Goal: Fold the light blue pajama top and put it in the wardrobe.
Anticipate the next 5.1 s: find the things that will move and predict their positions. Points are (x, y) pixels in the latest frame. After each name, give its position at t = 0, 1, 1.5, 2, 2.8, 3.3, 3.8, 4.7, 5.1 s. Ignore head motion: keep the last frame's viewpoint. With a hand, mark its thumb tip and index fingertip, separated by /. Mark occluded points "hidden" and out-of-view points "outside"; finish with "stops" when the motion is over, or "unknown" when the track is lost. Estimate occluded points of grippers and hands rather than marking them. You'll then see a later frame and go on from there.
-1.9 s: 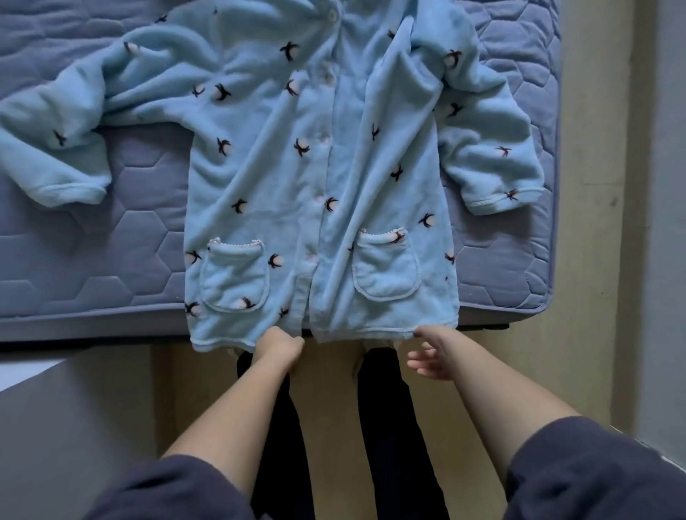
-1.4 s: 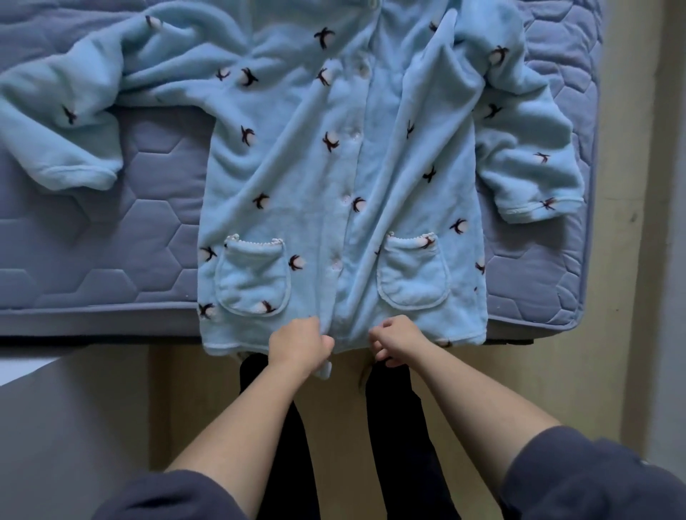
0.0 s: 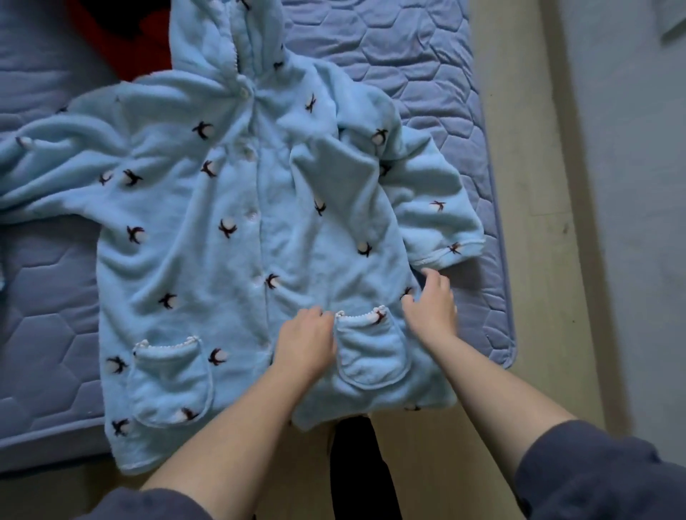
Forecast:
light blue fleece pajama top: (255, 238) (246, 240) (193, 213) (65, 189) (55, 185) (45, 186) (100, 182) (19, 159) (49, 170)
left hand: (331, 329)/(328, 319) (36, 236)/(13, 201) outside outside outside outside outside outside outside
right hand: (412, 295)/(424, 272) (202, 214)/(202, 185) (100, 233)/(99, 200) outside outside outside outside/(5, 135) outside outside

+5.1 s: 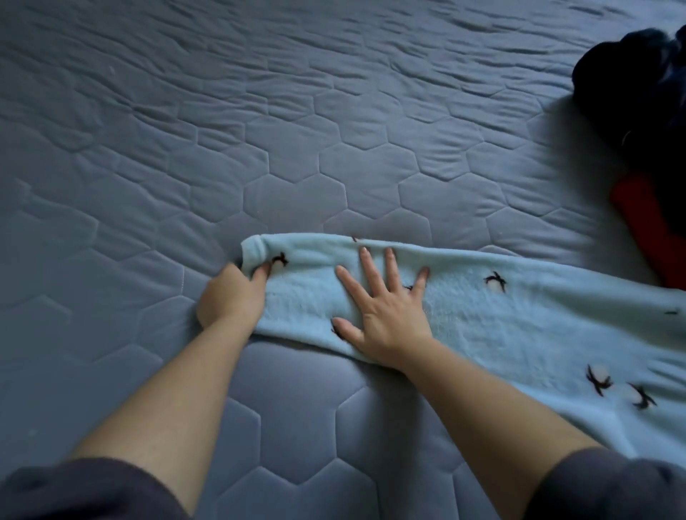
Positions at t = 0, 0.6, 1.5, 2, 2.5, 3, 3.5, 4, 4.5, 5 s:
light blue fleece pajama top: (590, 359) outside outside outside outside outside outside outside outside outside
left hand: (262, 261)/(239, 276) outside outside outside (596, 424)/(588, 413) (596, 428)/(558, 416) outside outside outside outside
right hand: (334, 318)/(339, 266) outside/(559, 295) outside outside outside outside outside outside outside outside

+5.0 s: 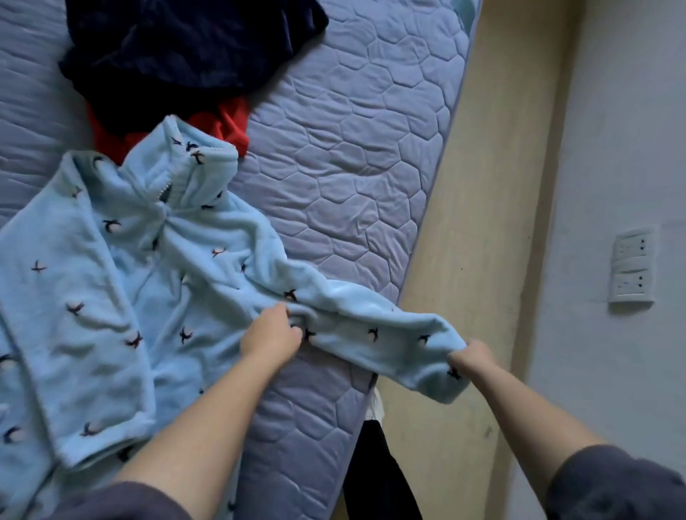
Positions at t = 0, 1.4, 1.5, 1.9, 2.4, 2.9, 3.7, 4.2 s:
light blue fleece pajama top: (139, 338) (216, 294) (215, 294) (168, 315) (93, 337) (91, 356) (134, 330) (147, 333)
left hand: (291, 322)/(286, 313) (393, 317)/(390, 298) (427, 312)/(428, 311) (430, 294)/(436, 302) (271, 327)/(272, 325) outside (175, 279)/(167, 282) (178, 265)/(168, 265)
right hand: (454, 361)/(456, 359) (502, 317)/(492, 320) (499, 304)/(484, 312) (472, 282)/(431, 311) (358, 327)/(342, 337) (210, 328)/(233, 306) (256, 249)/(259, 238) (276, 222)/(283, 203)

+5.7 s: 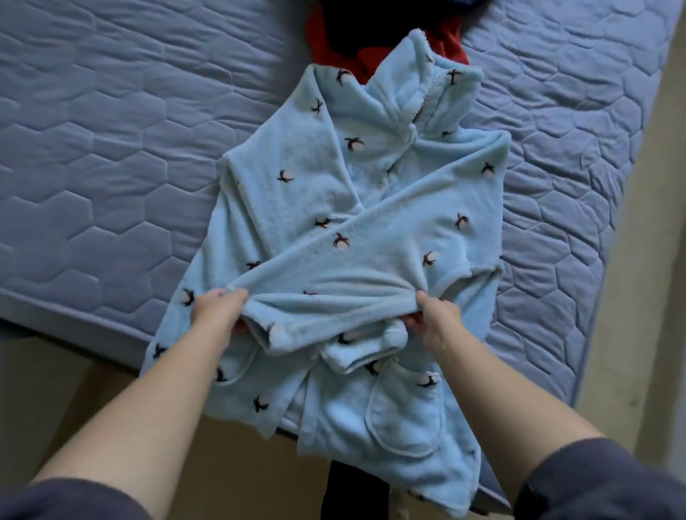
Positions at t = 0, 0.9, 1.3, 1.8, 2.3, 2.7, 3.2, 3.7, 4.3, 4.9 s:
light blue fleece pajama top: (348, 263) (342, 267) (341, 270) (354, 253) (396, 94) (387, 135) (395, 174) (360, 284) (358, 282) (350, 287)
left hand: (244, 297)/(244, 300) (190, 351)/(156, 329) (182, 367)/(171, 360) (181, 229)/(181, 213) (314, 6)/outside (332, 188)/(315, 117) (294, 194)/(314, 181) (246, 283)/(245, 233) (286, 269)/(273, 276) (294, 295)/(294, 300)
right hand: (409, 292)/(411, 299) (432, 436)/(473, 435) (439, 454)/(447, 457) (551, 365)/(552, 355) (546, 83)/(586, 74) (415, 243)/(442, 194) (451, 278)/(443, 265) (344, 421)/(365, 399) (409, 232)/(452, 204) (409, 259)/(408, 257)

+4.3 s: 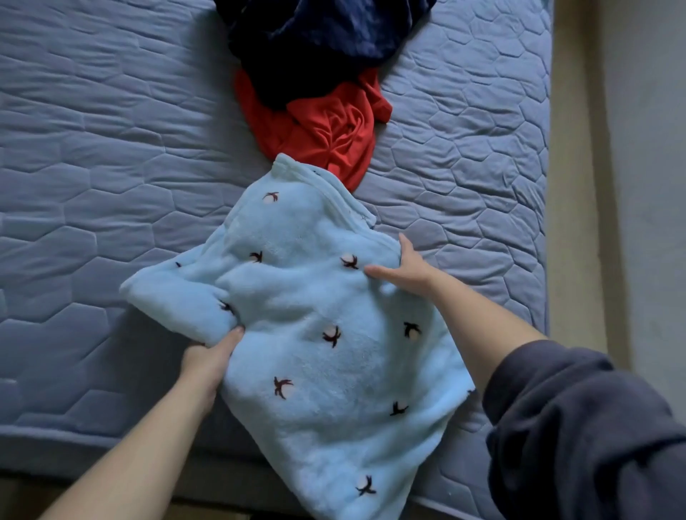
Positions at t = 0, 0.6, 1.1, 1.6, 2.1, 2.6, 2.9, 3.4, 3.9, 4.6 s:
light blue fleece pajama top: (322, 327) (314, 335) (303, 209) (285, 180) (307, 336) (306, 346) (306, 346) (330, 316) (317, 324) (317, 340)
left hand: (243, 328)/(231, 337) (255, 357)/(257, 359) (49, 73)/(110, 121) (167, 269)/(166, 245) (225, 389)/(200, 345) (195, 369)/(199, 370) (193, 366)/(201, 377) (238, 266)/(237, 257) (243, 273)/(267, 222) (226, 312)/(219, 317)
right hand: (364, 269)/(400, 234) (369, 295)/(367, 292) (453, 57)/(418, 99) (420, 295)/(418, 262) (389, 381)/(402, 347) (360, 335)/(360, 324) (367, 345)/(361, 329) (434, 274)/(442, 264) (351, 271)/(350, 263) (318, 321)/(348, 321)

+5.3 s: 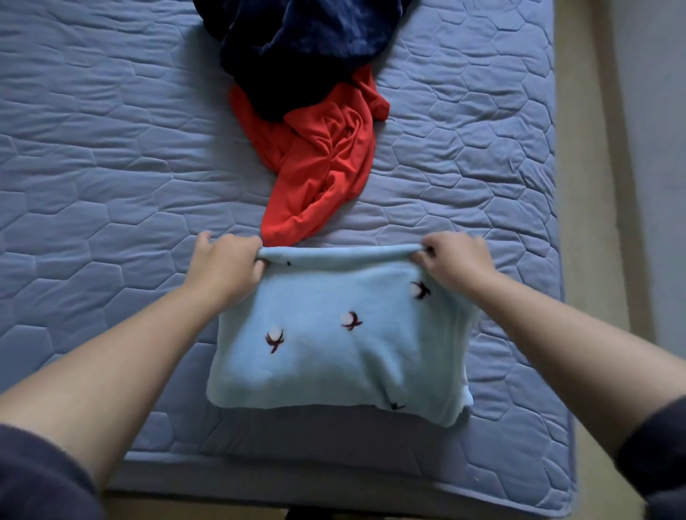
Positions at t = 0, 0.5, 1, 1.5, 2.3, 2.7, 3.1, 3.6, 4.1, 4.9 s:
light blue fleece pajama top: (343, 332) (339, 315) (339, 317) (333, 329) hidden hidden hidden hidden hidden hidden
left hand: (256, 256)/(253, 260) (301, 295)/(272, 247) (307, 293)/(301, 256) (257, 308)/(252, 317) unknown
right hand: (414, 248)/(425, 260) (361, 280)/(386, 250) (345, 300)/(360, 269) (408, 316)/(417, 322) unknown

